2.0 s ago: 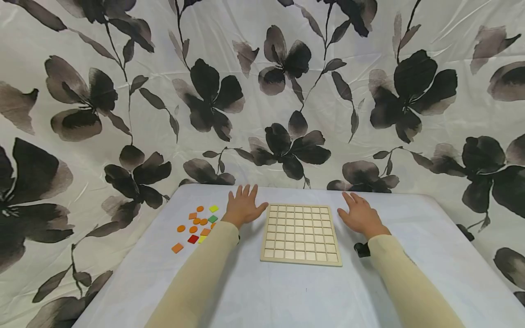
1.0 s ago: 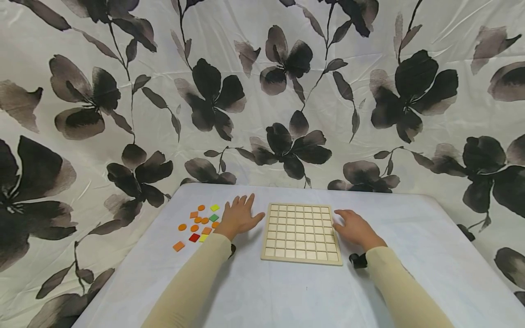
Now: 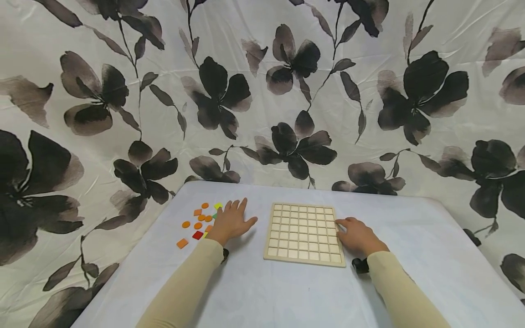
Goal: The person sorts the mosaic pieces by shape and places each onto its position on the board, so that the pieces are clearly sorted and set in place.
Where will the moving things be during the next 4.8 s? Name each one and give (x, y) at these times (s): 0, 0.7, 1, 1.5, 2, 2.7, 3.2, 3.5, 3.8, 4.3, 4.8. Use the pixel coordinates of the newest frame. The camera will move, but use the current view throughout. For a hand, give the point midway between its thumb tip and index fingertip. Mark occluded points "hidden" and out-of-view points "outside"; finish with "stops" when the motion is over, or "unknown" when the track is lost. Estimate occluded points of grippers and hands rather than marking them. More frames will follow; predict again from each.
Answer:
yellow square tile: (205, 235) (205, 235) (205, 235) (205, 235) (205, 235) (211, 236) (215, 233) (223, 230) (233, 228) (245, 225) (256, 221)
left hand: (243, 207) (224, 212) (217, 214) (207, 223) (203, 235) (203, 238) (208, 233) (215, 231) (225, 228) (239, 225) (250, 223)

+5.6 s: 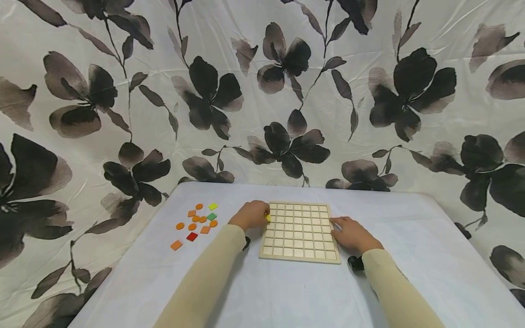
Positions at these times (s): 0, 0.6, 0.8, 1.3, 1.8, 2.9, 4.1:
left hand: (260, 217) (263, 216) (264, 216) (265, 217) (264, 215) (238, 218) (206, 225)

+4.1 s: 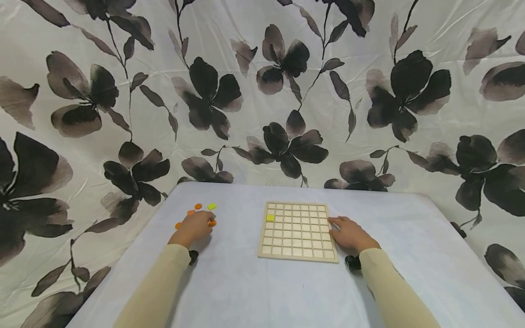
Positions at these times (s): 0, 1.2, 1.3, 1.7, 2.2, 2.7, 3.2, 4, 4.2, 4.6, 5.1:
orange square tile: hidden (211, 226) (214, 225) (227, 222) (240, 220) (253, 219) (262, 219) (276, 218) stops
left hand: (206, 225) (205, 227) (208, 226) (220, 223) (235, 221) (248, 220) (257, 219) (269, 217) stops

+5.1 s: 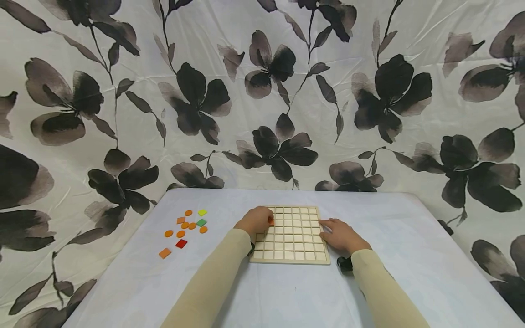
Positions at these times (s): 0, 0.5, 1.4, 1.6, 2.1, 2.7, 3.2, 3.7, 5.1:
left hand: (263, 223) (256, 220) (231, 219) (225, 219) (209, 220) (200, 222) (198, 221) (203, 218) (249, 215)

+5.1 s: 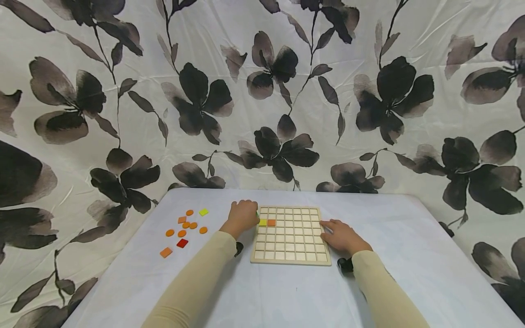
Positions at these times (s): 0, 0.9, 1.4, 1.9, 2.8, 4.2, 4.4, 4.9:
left hand: (250, 216) (269, 219) (273, 220) (276, 222) (275, 221) (234, 219) (227, 220) (208, 225)

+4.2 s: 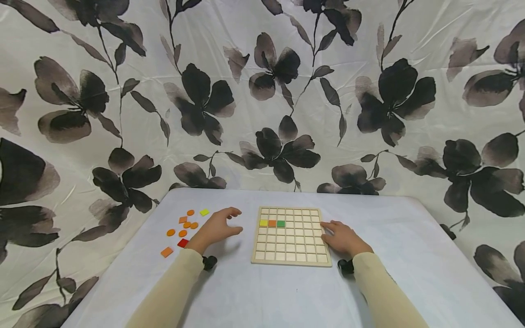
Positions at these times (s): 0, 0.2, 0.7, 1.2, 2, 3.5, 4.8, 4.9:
red square tile: (183, 243) (183, 243) hidden hidden (184, 241) (221, 226) (270, 223) (273, 223)
left hand: (235, 219) (228, 221) (209, 225) (193, 230) (178, 242) (217, 226) (265, 223) (268, 222)

